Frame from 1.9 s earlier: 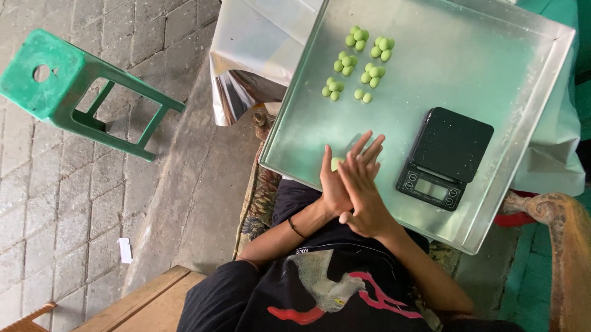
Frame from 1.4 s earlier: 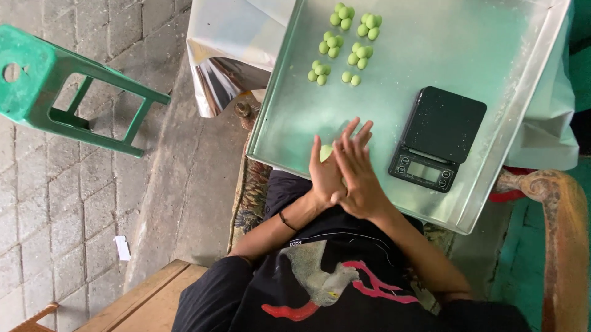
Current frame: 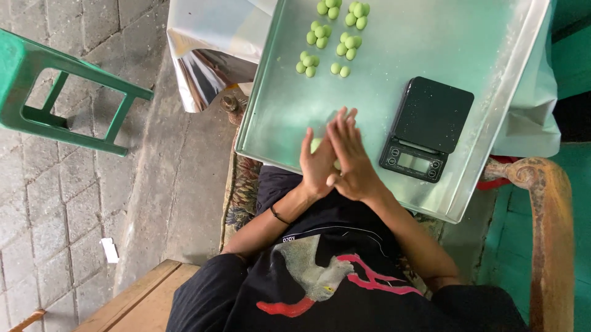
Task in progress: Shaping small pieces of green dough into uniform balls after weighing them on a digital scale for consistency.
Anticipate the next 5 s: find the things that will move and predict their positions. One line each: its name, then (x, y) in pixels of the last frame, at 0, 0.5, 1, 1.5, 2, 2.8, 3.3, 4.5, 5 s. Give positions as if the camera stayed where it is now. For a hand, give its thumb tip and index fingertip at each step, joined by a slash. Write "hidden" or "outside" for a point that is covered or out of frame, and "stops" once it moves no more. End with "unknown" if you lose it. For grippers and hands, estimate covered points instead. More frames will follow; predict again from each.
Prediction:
small smooth green dough ball: hidden hidden (333, 155) (337, 145) (335, 120) (333, 87) (331, 79) stops
left hand: (313, 129)/(345, 112) (329, 133)/(357, 118) (332, 131)/(349, 121) (328, 133)/(347, 117) (354, 149)/(356, 133) (331, 91)/(333, 82) (330, 86)/(330, 74) (339, 140)/(342, 138) (326, 133)/(336, 129)
right hand: (325, 188)/(327, 126) (329, 176)/(335, 111) (346, 143)/(348, 147) (338, 148)/(337, 138) (355, 139)/(348, 139) (348, 145)/(342, 141) (347, 146)/(341, 141) (348, 172)/(354, 156) (326, 163)/(336, 148)

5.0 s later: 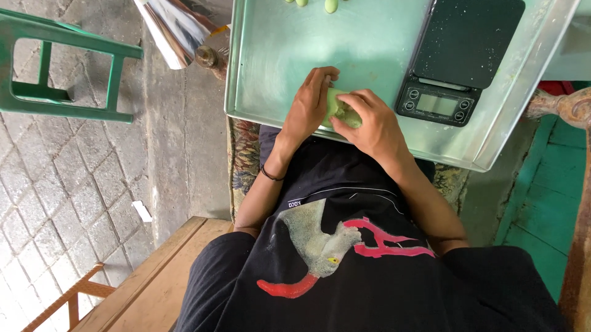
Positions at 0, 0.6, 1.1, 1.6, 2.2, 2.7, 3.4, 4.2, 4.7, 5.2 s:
small irregular piece of green dough: hidden (348, 115) (453, 61) (461, 54) stops
right hand: (329, 117)/(339, 98) (346, 117)/(345, 111) (452, 71)/(457, 57) (401, 94)/(402, 82) (336, 120)/(344, 113) (345, 132)/(347, 126) (463, 53)/(470, 48) (345, 121)/(342, 105) (339, 120)/(342, 116) (471, 51)/(473, 45)

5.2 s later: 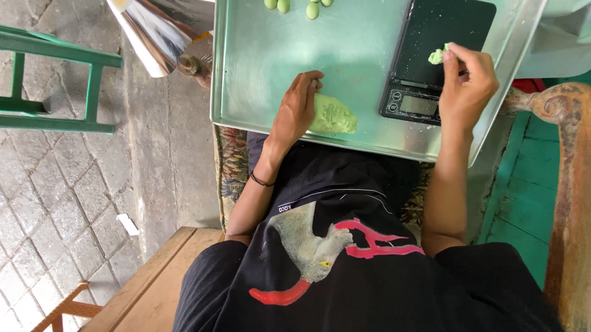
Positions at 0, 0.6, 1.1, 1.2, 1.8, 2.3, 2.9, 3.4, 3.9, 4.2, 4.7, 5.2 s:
small irregular piece of green dough: (438, 56) (435, 59) (435, 59) (435, 59) (435, 59) (435, 59) (432, 64) (333, 104) (327, 108) (327, 104) (323, 97) (322, 99)
left hand: (311, 85)/(322, 78) (314, 83)/(323, 76) (314, 82)/(324, 76) (314, 84)/(324, 77) (316, 89)/(326, 82) (315, 88)/(326, 80) (313, 88)/(324, 80) (329, 109)/(334, 93) (326, 107)/(327, 97) (323, 102)/(323, 89) (327, 105)/(323, 91) (326, 105)/(322, 99)
right hand: (449, 53)/(450, 47) (430, 55)/(449, 37) (337, 117)/(336, 105) (330, 127)/(331, 114) (329, 130)/(332, 124) (434, 75)/(436, 67) (428, 67)/(433, 54) (338, 104)/(341, 94) (333, 108)/(333, 102) (327, 112)/(335, 104) (328, 102)/(327, 93) (330, 95)/(328, 87)

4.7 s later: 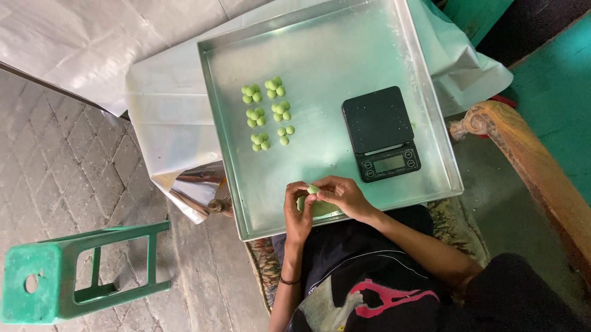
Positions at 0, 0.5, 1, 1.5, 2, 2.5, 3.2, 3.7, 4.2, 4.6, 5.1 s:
right hand: (317, 192)/(315, 186) (317, 186)/(314, 181) (320, 189)/(317, 192) (318, 191)/(317, 191) (318, 191)/(316, 191) (318, 198)/(318, 187) (319, 186)/(317, 185) (317, 188)/(313, 186) (319, 194)/(317, 184) (318, 195)/(314, 188) (318, 196)/(321, 197)

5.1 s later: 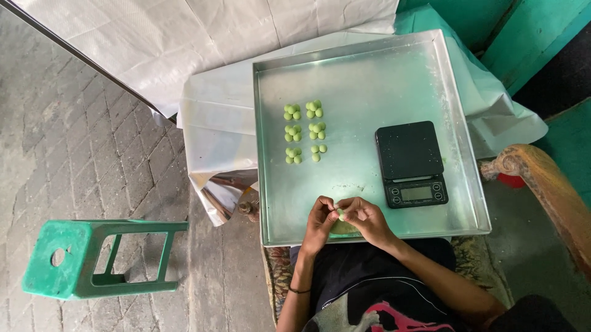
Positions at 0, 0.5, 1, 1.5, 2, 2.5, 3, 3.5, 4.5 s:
small irregular piece of green dough: (342, 216) (344, 213) (342, 216) (344, 212) (334, 208) (332, 205) (329, 204) (331, 204) (340, 210)
left hand: (338, 212)/(333, 210) (343, 215)/(339, 212) (338, 213)/(334, 211) (346, 217)/(347, 202) (337, 209)/(332, 205) (332, 206)/(333, 198) (328, 206)/(328, 196) (331, 207)/(331, 198) (335, 214)/(337, 199)
right hand: (343, 214)/(346, 215) (346, 211)/(345, 205) (342, 216)/(345, 214) (346, 208)/(345, 209) (349, 212)/(347, 205) (349, 226)/(351, 217) (353, 229)/(353, 225) (355, 231)/(359, 228) (342, 214)/(345, 203)

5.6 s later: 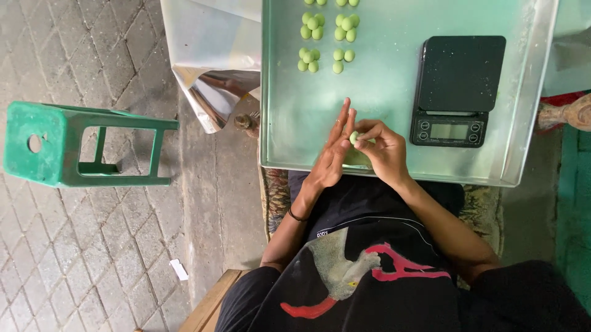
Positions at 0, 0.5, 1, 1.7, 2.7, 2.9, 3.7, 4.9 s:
left hand: (348, 139)/(354, 109) (356, 149)/(354, 133) (346, 138)/(349, 128) (344, 137)/(342, 119) (352, 142)/(347, 114) (351, 143)/(351, 119) (347, 139)/(348, 134) (355, 144)/(352, 136)
right hand: (354, 142)/(358, 137) (364, 136)/(369, 135) (366, 129)/(364, 125) (358, 136)/(358, 133) (359, 139)/(360, 137) (359, 142)/(365, 126) (353, 146)/(359, 142) (363, 142)/(366, 125)

